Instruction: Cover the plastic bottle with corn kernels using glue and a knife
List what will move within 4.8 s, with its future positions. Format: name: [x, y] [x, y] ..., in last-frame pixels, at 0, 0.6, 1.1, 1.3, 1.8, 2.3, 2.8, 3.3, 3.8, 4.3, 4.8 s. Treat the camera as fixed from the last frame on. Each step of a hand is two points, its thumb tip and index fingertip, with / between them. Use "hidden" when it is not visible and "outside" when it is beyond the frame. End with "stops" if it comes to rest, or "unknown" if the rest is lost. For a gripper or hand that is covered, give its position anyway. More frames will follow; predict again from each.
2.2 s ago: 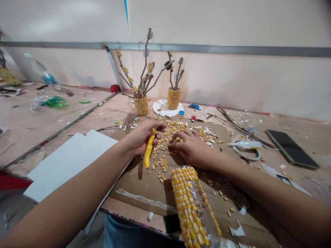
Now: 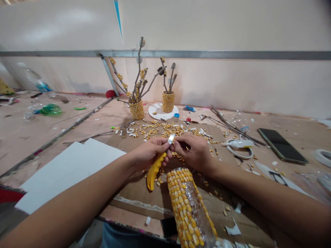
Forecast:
left hand: [176, 145]/[172, 150] [176, 146]/[170, 153] [176, 146]/[170, 154] [175, 148]/[168, 155] [171, 141]/[168, 148] [175, 173]/[175, 160] [178, 176]/[176, 163] [177, 176]/[175, 163] [177, 177]/[175, 163] [178, 177]/[176, 163] [178, 160]/[174, 153]
right hand: [175, 143]/[172, 145] [174, 144]/[172, 148] [174, 145]/[172, 150] [175, 142]/[174, 149] [177, 143]/[177, 149] [196, 165]/[199, 167] [193, 187]/[203, 197] [191, 187]/[200, 195] [193, 190]/[203, 200] [192, 185]/[199, 196] [200, 138]/[195, 139]

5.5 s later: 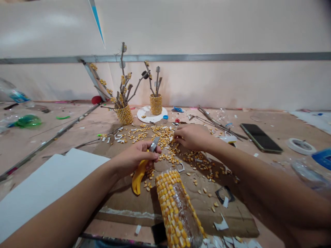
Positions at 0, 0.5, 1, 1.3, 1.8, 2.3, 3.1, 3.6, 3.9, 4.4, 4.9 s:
yellow utility knife: [143, 165] [142, 166] [142, 166] [142, 167] [144, 170] [145, 173] [139, 180] [141, 180] [143, 178] [139, 176] [137, 171]
corn kernel: hidden hidden [168, 140] [163, 144] [160, 145] [160, 146] hidden hidden hidden hidden hidden
left hand: [162, 158]/[160, 153] [162, 158]/[159, 153] [161, 159]/[159, 153] [161, 160]/[160, 155] [158, 146]/[159, 157] [159, 147]/[158, 158] [158, 149]/[153, 158] [160, 150]/[154, 159] [160, 150]/[156, 158] [157, 146]/[151, 156] [157, 154]/[155, 153]
right hand: [178, 139]/[176, 141] [182, 142]/[180, 143] [170, 144]/[167, 144] [161, 147]/[164, 146] [161, 145]/[162, 148] [162, 147]/[163, 149] [164, 145]/[166, 149] [165, 145]/[166, 149] [163, 147]/[165, 151] [166, 144]/[169, 147] [173, 154]/[175, 157]

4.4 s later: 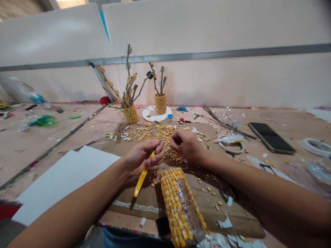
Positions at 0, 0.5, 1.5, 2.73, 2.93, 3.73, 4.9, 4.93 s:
yellow utility knife: [145, 172] [143, 166] [147, 170] [145, 162] [144, 158] [144, 160] [146, 164] [146, 164]
left hand: [162, 143]/[156, 153] [162, 151]/[160, 150] [167, 177]/[169, 165] [153, 137]/[159, 142] [150, 137]/[151, 139] [152, 141]/[151, 141] [156, 145]/[155, 144] [156, 145]/[155, 144]
right hand: [171, 142]/[174, 145] [177, 152]/[180, 155] [183, 184]/[190, 190] [184, 125]/[189, 133] [181, 128]/[183, 133] [177, 135]/[169, 136] [173, 132]/[169, 135] [172, 133]/[168, 135]

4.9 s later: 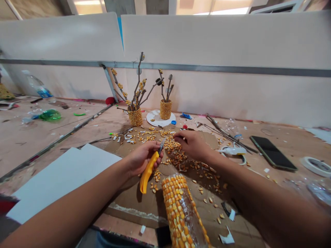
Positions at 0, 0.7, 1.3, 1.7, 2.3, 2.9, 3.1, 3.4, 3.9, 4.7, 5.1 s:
yellow utility knife: [150, 167] [153, 167] [156, 166] [156, 166] [158, 166] [158, 164] [157, 168] [153, 173] [153, 172] [151, 175] [149, 168]
corn kernel: hidden hidden hidden hidden hidden hidden hidden hidden [169, 146] [171, 148] [175, 143]
left hand: [161, 149]/[160, 148] [164, 150]/[166, 150] [165, 147]/[168, 147] [166, 147]/[170, 147] [167, 149]/[171, 147] [166, 146]/[171, 145] [168, 149]/[173, 149] [171, 147]/[169, 149] [170, 146]/[167, 151] [174, 148]/[168, 154] [167, 140]/[164, 146]
right hand: [176, 139]/[172, 141] [168, 147]/[163, 150] [259, 78]/[234, 81] outside [295, 146]/[284, 139] [284, 162]/[284, 163] [289, 153]/[282, 150] [189, 152]/[185, 153] [170, 148]/[167, 150] [173, 150]/[171, 153] [176, 143]/[174, 146]

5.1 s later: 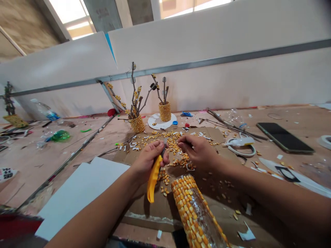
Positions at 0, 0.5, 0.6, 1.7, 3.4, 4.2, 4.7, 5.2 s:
yellow utility knife: [155, 174] [157, 176] [157, 176] [154, 184] [153, 182] [160, 175] stops
corn kernel: [178, 144] [173, 149] [174, 149] hidden hidden hidden hidden hidden
left hand: [168, 143]/[167, 149] [173, 147]/[170, 154] [176, 150]/[171, 153] [182, 177]/[180, 173] [178, 162]/[177, 166] [166, 151]/[172, 151] [169, 152]/[169, 150] [171, 153]/[169, 151]
right hand: [178, 144]/[177, 147] [174, 150]/[175, 155] [174, 151]/[177, 157] [204, 188]/[216, 198] [179, 243]/outside unknown

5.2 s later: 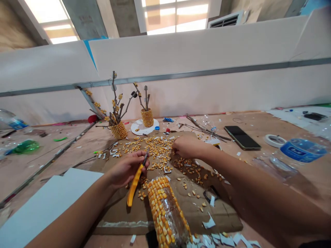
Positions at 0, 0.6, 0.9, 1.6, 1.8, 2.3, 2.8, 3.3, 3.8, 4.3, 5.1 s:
yellow utility knife: [136, 179] [136, 180] [137, 181] [141, 182] [142, 183] [143, 183] [140, 184] [138, 184] stops
left hand: [147, 159]/[146, 157] [148, 161]/[147, 159] [149, 162]/[148, 159] [150, 162]/[150, 159] [150, 162]/[150, 158] [151, 163]/[151, 160] [151, 162]/[151, 161] [151, 163]/[150, 162] [151, 164]/[152, 161] [152, 164]/[151, 164] [152, 161]/[151, 162]
right hand: [179, 151]/[176, 153] [175, 156]/[173, 159] [172, 156]/[173, 158] [154, 156]/[155, 157] [152, 154]/[153, 155] [153, 156]/[155, 159] [154, 158]/[154, 163] [154, 159]/[156, 165] [155, 156]/[159, 163] [155, 158]/[159, 165] [152, 160]/[156, 166]

